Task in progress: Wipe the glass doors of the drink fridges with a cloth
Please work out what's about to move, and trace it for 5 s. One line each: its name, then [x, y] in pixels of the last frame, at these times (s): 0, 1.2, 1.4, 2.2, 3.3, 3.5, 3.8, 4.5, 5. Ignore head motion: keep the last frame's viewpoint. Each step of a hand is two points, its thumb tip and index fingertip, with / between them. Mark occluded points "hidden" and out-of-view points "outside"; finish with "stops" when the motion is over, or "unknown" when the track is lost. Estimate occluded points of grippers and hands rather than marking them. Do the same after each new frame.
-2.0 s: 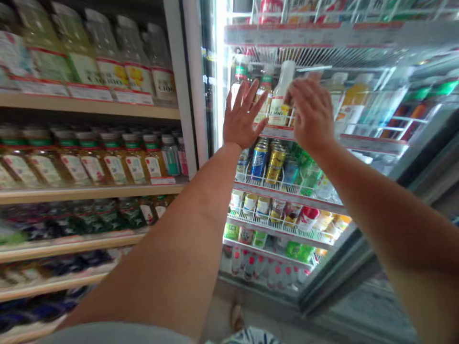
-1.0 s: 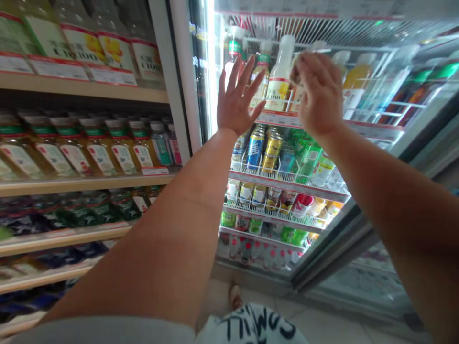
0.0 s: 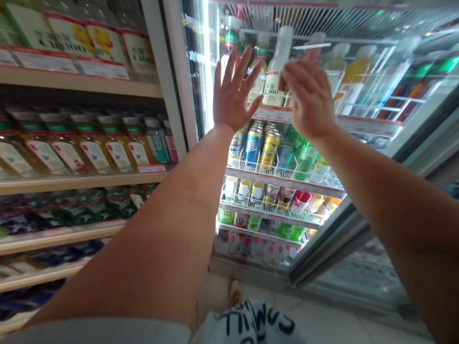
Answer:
crumpled beige cloth: [285, 78] [345, 86] [304, 129] [304, 114] [325, 65] [280, 95] [284, 97] [277, 80] [342, 90]
left hand: [256, 97]/[262, 62] [258, 97]/[262, 60] [274, 138]/[288, 113] [277, 139]/[290, 117] stops
right hand: [286, 95]/[274, 76] [339, 106]/[339, 78] [318, 135]/[304, 119] [313, 126]/[299, 109] [316, 76]/[317, 53] [293, 93]/[284, 74] [289, 103]/[278, 90] [280, 92]/[270, 74] [337, 113]/[327, 87]

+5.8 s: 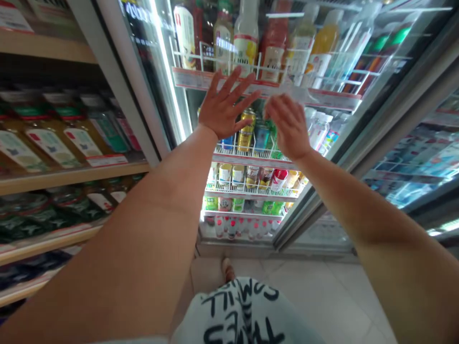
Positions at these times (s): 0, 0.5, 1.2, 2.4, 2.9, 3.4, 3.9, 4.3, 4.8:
crumpled beige cloth: [269, 108] [266, 110] [272, 104] [274, 100] [265, 113] [295, 80] [258, 122] [268, 104] [281, 86]
right hand: [282, 119]/[269, 99] [275, 121]/[261, 107] [279, 121]/[266, 105] [281, 115]/[271, 94] [276, 124]/[260, 110] [292, 107]/[282, 83] [272, 129]/[255, 116] [278, 119]/[263, 102] [286, 108]/[274, 86]

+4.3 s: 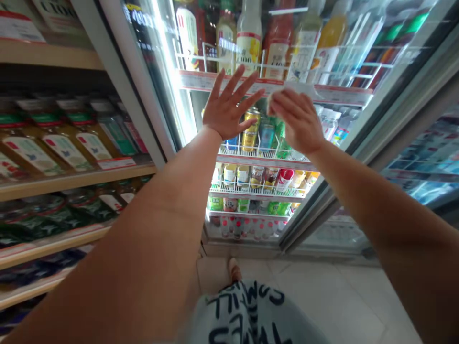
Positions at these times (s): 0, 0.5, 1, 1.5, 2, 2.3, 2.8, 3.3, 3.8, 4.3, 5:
crumpled beige cloth: [273, 102] [286, 82] [267, 112] [309, 68] [261, 120] [264, 108] [281, 84] [278, 96] [300, 106] [324, 104] [298, 93]
right hand: [283, 117]/[267, 100] [291, 105]/[278, 83] [281, 121]/[265, 107] [305, 97]/[297, 69] [278, 124]/[261, 111] [279, 117]/[263, 101] [284, 102]/[271, 82] [289, 106]/[275, 88] [307, 122]/[295, 105] [322, 128]/[322, 104] [298, 115]/[290, 95]

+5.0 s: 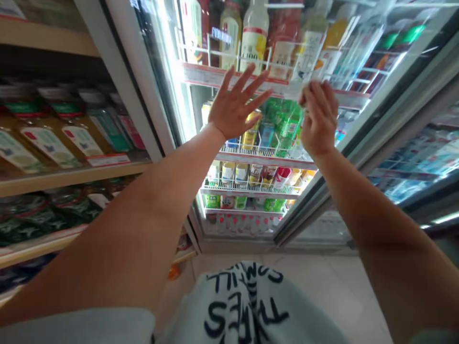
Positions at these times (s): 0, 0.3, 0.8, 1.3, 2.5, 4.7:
crumpled beige cloth: [305, 96] [265, 113] [284, 104] [256, 120] [321, 50] outside
left hand: [258, 120]/[274, 93] [253, 124]/[265, 101] [241, 129]/[251, 104] [247, 121]/[259, 94] [275, 67]/[278, 15] [274, 68]/[278, 20]
right hand: [303, 117]/[296, 97] [274, 126]/[260, 109] [278, 128]/[278, 99] [265, 133]/[253, 111] [320, 78]/[320, 37] outside

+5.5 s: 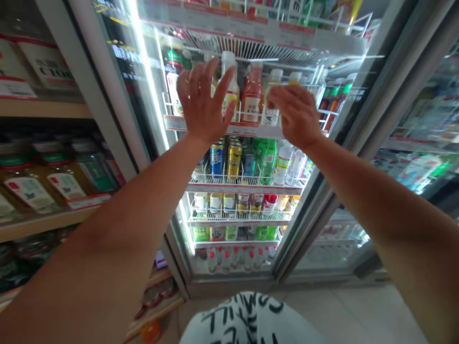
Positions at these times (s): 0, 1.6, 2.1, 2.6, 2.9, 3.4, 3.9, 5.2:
crumpled beige cloth: [272, 98] [241, 89] [251, 62] [239, 69] [258, 32] [229, 38] [236, 71] [249, 90]
left hand: [235, 104]/[228, 70] [230, 97]/[227, 63] [228, 99]/[224, 64] [226, 99]/[223, 65] [229, 105]/[232, 76] stops
right hand: [283, 106]/[269, 92] [253, 92]/[240, 75] [251, 76]/[243, 50] [250, 77]/[236, 56] [258, 52]/[247, 32] [230, 45]/[219, 32] [252, 76]/[236, 58] [258, 103]/[247, 86]

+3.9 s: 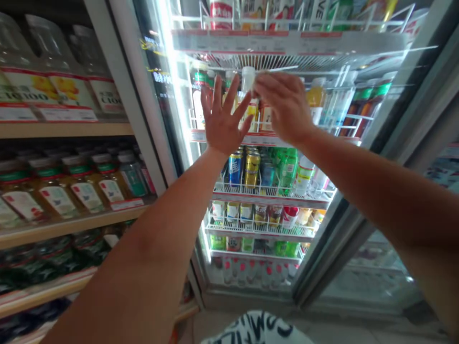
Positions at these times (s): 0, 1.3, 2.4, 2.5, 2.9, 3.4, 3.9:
crumpled beige cloth: [257, 85] [270, 102] [258, 141] [264, 144] [259, 168] [256, 138] [267, 162]
left hand: [248, 116]/[253, 91] [250, 118]/[253, 89] [265, 147]/[271, 116] [260, 152]/[270, 131] [249, 171]/[258, 167] [256, 156]/[266, 138] [257, 161]/[270, 154]
right hand: [273, 87]/[257, 73] [280, 113]/[268, 98] [260, 135]/[257, 110] [257, 149]/[252, 123] [281, 167]/[282, 142] [273, 172]/[280, 143] [271, 177]/[271, 153]

